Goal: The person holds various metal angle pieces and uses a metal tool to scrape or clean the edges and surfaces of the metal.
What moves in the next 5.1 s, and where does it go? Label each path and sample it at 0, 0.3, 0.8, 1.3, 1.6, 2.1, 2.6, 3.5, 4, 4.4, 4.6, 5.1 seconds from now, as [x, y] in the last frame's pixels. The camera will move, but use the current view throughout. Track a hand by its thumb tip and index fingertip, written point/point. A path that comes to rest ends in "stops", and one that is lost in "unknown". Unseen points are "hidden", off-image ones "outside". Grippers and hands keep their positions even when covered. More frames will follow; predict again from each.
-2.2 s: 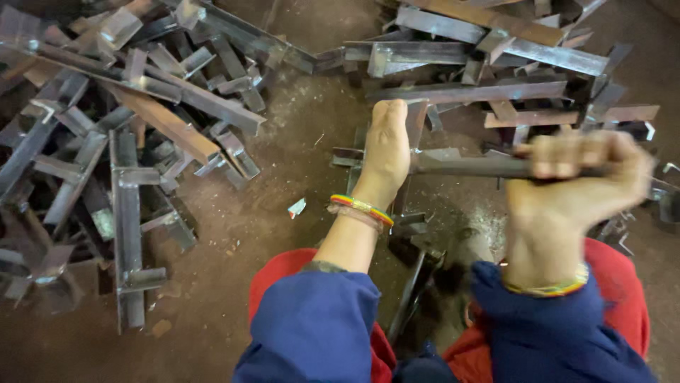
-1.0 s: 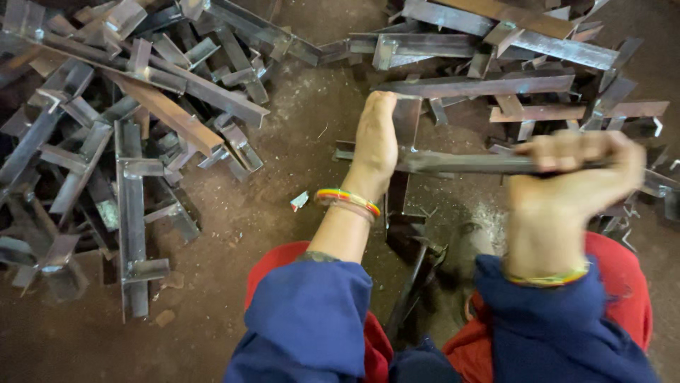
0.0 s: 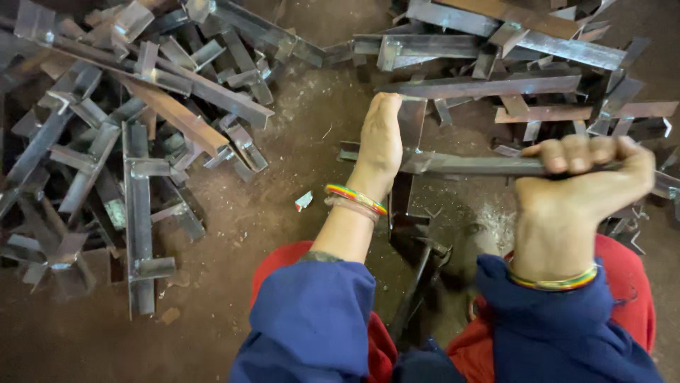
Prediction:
welded angle iron bracket: [408, 157] [409, 157] [411, 156] [414, 154] [418, 157] [410, 163] [410, 152] [409, 155] [373, 150] [377, 154] [382, 154] [382, 150]
steel chisel: [515, 167] [502, 165] [503, 164] [490, 165] [495, 169] [497, 177] [493, 162] [525, 183] [440, 199] [403, 201] [405, 203] [412, 191]
left hand: [391, 96]/[405, 105] [394, 99]/[407, 103] [393, 98]/[408, 105] [400, 99]/[413, 106] [407, 104]/[418, 107] [405, 102]/[417, 106] [397, 96]/[413, 101] [386, 92]/[406, 94] [333, 78]/[348, 95] [352, 90]/[359, 103] [363, 88]/[370, 103] [363, 83]/[363, 99]
right hand: [631, 133]/[605, 157] [606, 134]/[582, 158] [609, 133]/[583, 169] [581, 134]/[559, 160] [591, 138]/[565, 165] [608, 138]/[576, 166] [599, 133]/[569, 158] [647, 156]/[605, 194] [468, 166]/[474, 177] [403, 194]/[407, 186] [406, 199]/[409, 190] [406, 199]/[410, 185]

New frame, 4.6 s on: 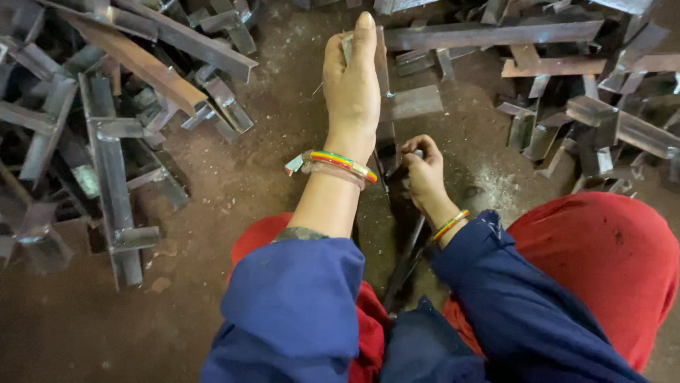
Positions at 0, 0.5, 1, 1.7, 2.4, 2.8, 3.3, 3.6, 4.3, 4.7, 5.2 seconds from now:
welded angle iron bracket: [385, 109] [384, 104] [383, 104] [379, 104] [374, 112] [352, 105] [345, 109] [334, 111] [320, 114] [318, 116] [310, 116]
steel chisel: [404, 166] [413, 152] [415, 151] [408, 169] [416, 161] [410, 166] [401, 179] [424, 165] [422, 177] [420, 179] [422, 172]
left hand: [363, 22]/[371, 45] [363, 16]/[363, 39] [364, 10]/[363, 39] [356, 13]/[351, 36] [345, 13]/[351, 52] [300, 13]/[315, 43] [290, 18]/[311, 45] [271, 21]/[296, 49] [248, 27]/[271, 43] [249, 30]/[271, 48] [239, 34]/[258, 45]
right hand: [405, 161]/[408, 152] [406, 161]/[412, 146] [413, 160]/[422, 144] [399, 173]/[403, 158] [407, 175]/[411, 159] [408, 177]/[410, 161] [398, 192]/[399, 182] [421, 177]/[423, 169] [412, 189]/[412, 181] [409, 189]/[410, 182] [415, 185]/[419, 180]

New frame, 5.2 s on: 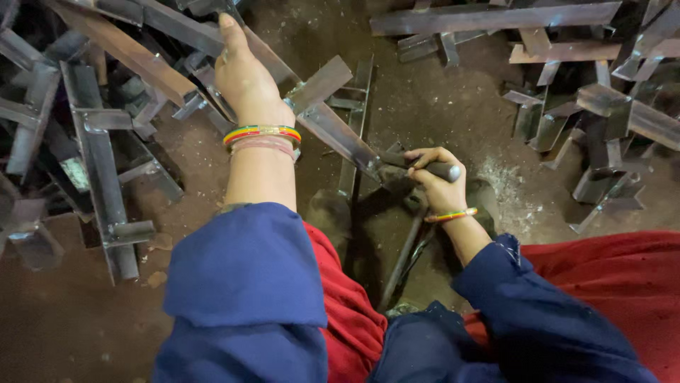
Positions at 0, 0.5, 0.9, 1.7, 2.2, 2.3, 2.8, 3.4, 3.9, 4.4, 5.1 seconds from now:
welded angle iron bracket: [302, 106] [294, 108] [292, 109] [287, 110] [285, 112] [283, 112] [288, 111] [307, 108] [334, 108] [328, 103] [336, 103]
steel chisel: [421, 165] [413, 173] [406, 180] [416, 174] [404, 183] [415, 170] [429, 164] [430, 164] [419, 166] [427, 162] [425, 178]
left hand: [221, 19]/[244, 29] [212, 24]/[239, 36] [207, 30]/[236, 40] [201, 33]/[230, 46] [196, 37]/[221, 48] [196, 38]/[224, 47] [201, 31]/[228, 39] [237, 18]/[249, 41] [304, 9]/[304, 40] [292, 7]/[293, 31] [302, 4]/[303, 30]
right hand: [413, 178]/[417, 172] [403, 184]/[406, 178] [400, 187]/[402, 182] [399, 184]/[403, 178] [395, 188]/[398, 181] [406, 183]/[413, 174] [422, 164]/[434, 156] [419, 162]/[429, 156] [420, 157]/[431, 151] [433, 151]/[446, 147] [437, 166]/[435, 180]

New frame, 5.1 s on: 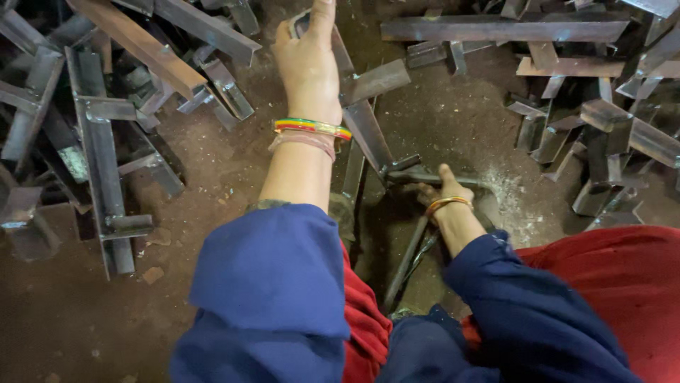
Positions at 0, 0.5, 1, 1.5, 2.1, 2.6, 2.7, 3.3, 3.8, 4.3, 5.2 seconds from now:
welded angle iron bracket: [352, 96] [350, 95] [353, 89] [350, 90] [350, 90] [350, 86] [350, 87] [352, 83] [349, 81] [368, 80] [382, 79]
steel chisel: [433, 179] [450, 170] [432, 170] [412, 181] [417, 174] [429, 168] [431, 165] [435, 179] [399, 162] [386, 143] [389, 143]
left hand: outside/[323, 20] outside/[312, 19] outside/[322, 12] outside/[315, 7] outside/[318, 14] outside/[314, 11] outside/[314, 13] outside/[319, 1] outside outside/[335, 8] outside/[352, 5]
right hand: [446, 167]/[444, 180] [472, 158]/[467, 171] [438, 159]/[442, 165] [401, 186]/[407, 173] [408, 184]/[411, 170] [417, 177]/[422, 164] [423, 174]/[429, 163] [454, 170]/[447, 171] [418, 190]/[414, 178] [404, 171]/[395, 185] [407, 169]/[399, 181]

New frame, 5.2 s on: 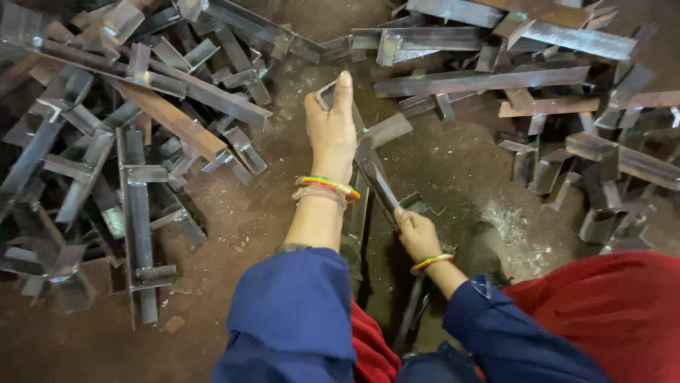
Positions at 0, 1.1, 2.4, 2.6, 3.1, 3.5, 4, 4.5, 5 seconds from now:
welded angle iron bracket: [365, 144] [367, 143] [404, 157] [423, 165] [437, 199] [417, 201] [377, 184] [364, 190] [372, 195]
steel chisel: [382, 191] [394, 190] [545, 168] [561, 127] [584, 110] [563, 151] [469, 258] [441, 267] [459, 267]
left hand: [346, 75]/[338, 92] [349, 72]/[348, 90] [347, 96]/[376, 105] [379, 111]/[392, 113] [386, 154]/[406, 155] [356, 132]/[394, 157] [305, 117]/[357, 148] [276, 123]/[329, 149] [300, 122]/[340, 154]
right hand: [401, 213]/[395, 225] [401, 212]/[414, 200] [560, 189]/[564, 184] [577, 157]/[566, 155] [573, 138]/[557, 141] [567, 183]/[554, 182] [487, 292]/[484, 259] [470, 310]/[462, 260] [485, 310]/[479, 262]

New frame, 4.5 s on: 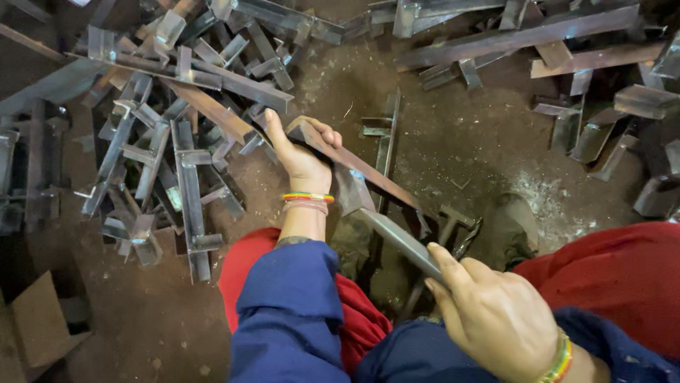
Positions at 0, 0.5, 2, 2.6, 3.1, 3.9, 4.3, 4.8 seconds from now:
welded angle iron bracket: [351, 170] [356, 175] [358, 176] [363, 183] [359, 175] stops
steel chisel: [406, 245] [426, 245] [395, 217] [402, 198] [394, 238] [388, 230] [385, 229] [384, 216]
left hand: [262, 114]/[313, 133] [282, 111]/[322, 137] [297, 110]/[340, 143] [307, 115]/[348, 148] [285, 114]/[324, 138] [277, 116]/[318, 135] [268, 119]/[309, 135] [272, 127]/[311, 141]
right hand: [431, 287]/[427, 238] [448, 289]/[446, 241] [416, 255]/[412, 220] [418, 236]/[417, 205] [423, 286]/[411, 248] [415, 275]/[408, 241] [412, 275]/[403, 240] [399, 258]/[397, 226]

